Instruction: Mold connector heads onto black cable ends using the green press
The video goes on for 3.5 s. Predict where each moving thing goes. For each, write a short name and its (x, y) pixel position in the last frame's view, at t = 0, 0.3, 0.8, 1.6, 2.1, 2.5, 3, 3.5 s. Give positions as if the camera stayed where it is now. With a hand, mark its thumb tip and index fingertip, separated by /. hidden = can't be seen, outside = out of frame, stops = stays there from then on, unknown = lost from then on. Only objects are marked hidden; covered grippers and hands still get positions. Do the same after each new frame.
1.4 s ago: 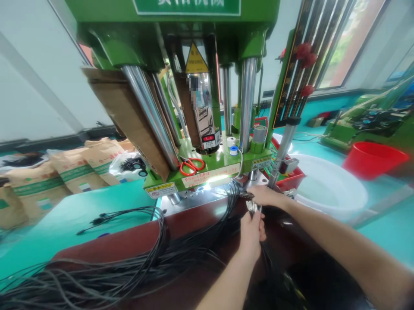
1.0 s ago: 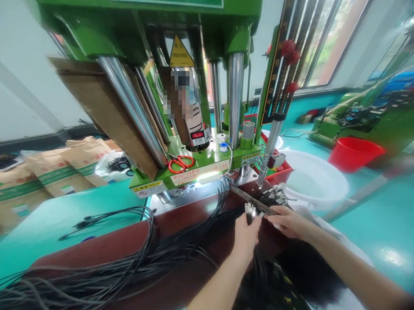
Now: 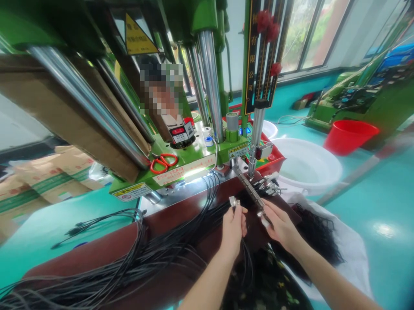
slotted metal jig bar: (250, 191) (247, 193) (244, 198) (243, 200) (246, 202) (244, 203) (245, 202) (242, 206)
bunch of black cables with metal plugs: (239, 231) (245, 231) (242, 234) (238, 234) (234, 237) (234, 238) stops
left hand: (244, 204)/(247, 212) (256, 210)/(251, 217) (247, 206)/(245, 216) (245, 206)/(245, 216) (229, 201)/(232, 209) (239, 204)/(239, 216) (226, 202)/(228, 210) (232, 205)/(230, 215)
right hand: (262, 205)/(257, 199) (261, 206)/(254, 200) (258, 212)/(252, 203) (259, 214)/(251, 204) (260, 211)/(252, 205) (260, 214)/(251, 207) stops

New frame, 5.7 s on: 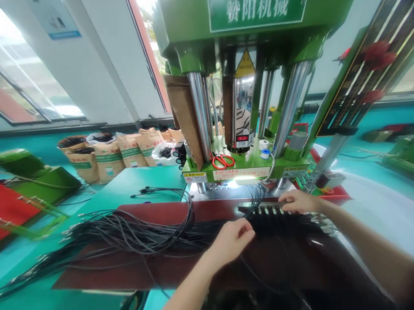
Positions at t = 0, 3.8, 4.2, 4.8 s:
slotted metal jig bar: (265, 209) hidden (257, 206) (257, 206)
slotted metal jig bar: hidden hidden (245, 178) (251, 189)
bunch of black cables with molded heads: (256, 196) (254, 187) (249, 209) (122, 197)
left hand: (252, 232)/(252, 237) (261, 177)/(264, 178) (255, 208)/(257, 215) (117, 187)/(120, 192)

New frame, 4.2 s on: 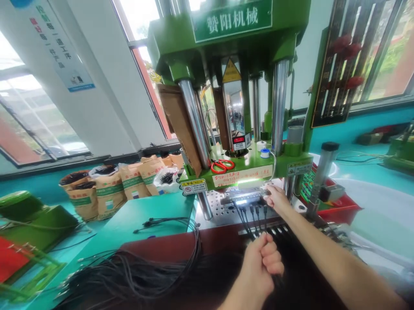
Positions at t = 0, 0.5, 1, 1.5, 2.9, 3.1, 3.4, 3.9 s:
slotted metal jig bar: (249, 197) (257, 209) (263, 217) (257, 218) stops
bunch of black cables with metal plugs: (283, 243) (283, 243) (283, 243) (283, 243) (255, 212) (255, 213) stops
bunch of black cables with molded heads: (257, 232) (129, 234) (155, 223) (168, 221) stops
left hand: (264, 231)/(266, 238) (125, 223)/(128, 229) (158, 211)/(158, 220) (226, 246)/(223, 258) (246, 195)/(246, 201) (245, 195)/(245, 200) (245, 194)/(245, 200) (235, 197)/(233, 194)
right hand: (265, 186)/(266, 188) (276, 197)/(275, 198) (287, 213)/(283, 212) (294, 224)/(281, 223) unknown

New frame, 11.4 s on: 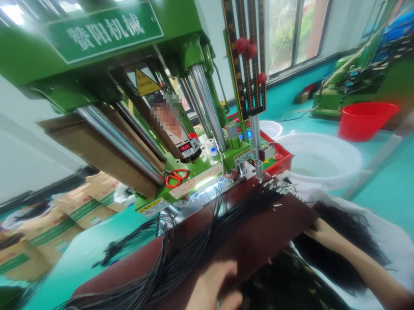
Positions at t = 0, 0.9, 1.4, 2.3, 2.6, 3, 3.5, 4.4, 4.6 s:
bunch of black cables with metal plugs: hidden hidden hidden (251, 203) (253, 197) (251, 196) (245, 200) (263, 192) (262, 192)
right hand: (303, 226)/(296, 217) (323, 247)/(308, 221) (316, 241)/(302, 216) (259, 209)/(257, 204) (265, 184)/(267, 182) (270, 192)/(268, 188) (261, 208)/(256, 202) (272, 188)/(268, 185) (270, 185)/(266, 190)

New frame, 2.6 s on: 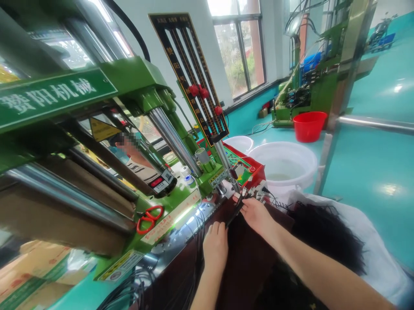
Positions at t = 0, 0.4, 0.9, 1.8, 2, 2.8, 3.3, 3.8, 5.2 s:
bunch of black cables with metal plugs: (232, 217) (228, 218) (225, 222) (236, 212) (236, 212) (239, 211) (241, 212) (240, 208) (249, 225)
left hand: (223, 228)/(225, 225) (219, 229)/(221, 224) (215, 229)/(217, 224) (232, 215)/(235, 222) (230, 213)/(232, 223) (235, 214)/(237, 223) (233, 213)/(237, 220) (233, 214)/(237, 222) (232, 222)/(232, 223)
right hand: (241, 201)/(242, 198) (245, 209)/(243, 205) (240, 228)/(236, 222) (244, 205)/(241, 203) (242, 203)/(241, 207) (253, 199)/(246, 192) (247, 199)/(247, 200) (255, 184)/(260, 186) (268, 209)/(260, 213)

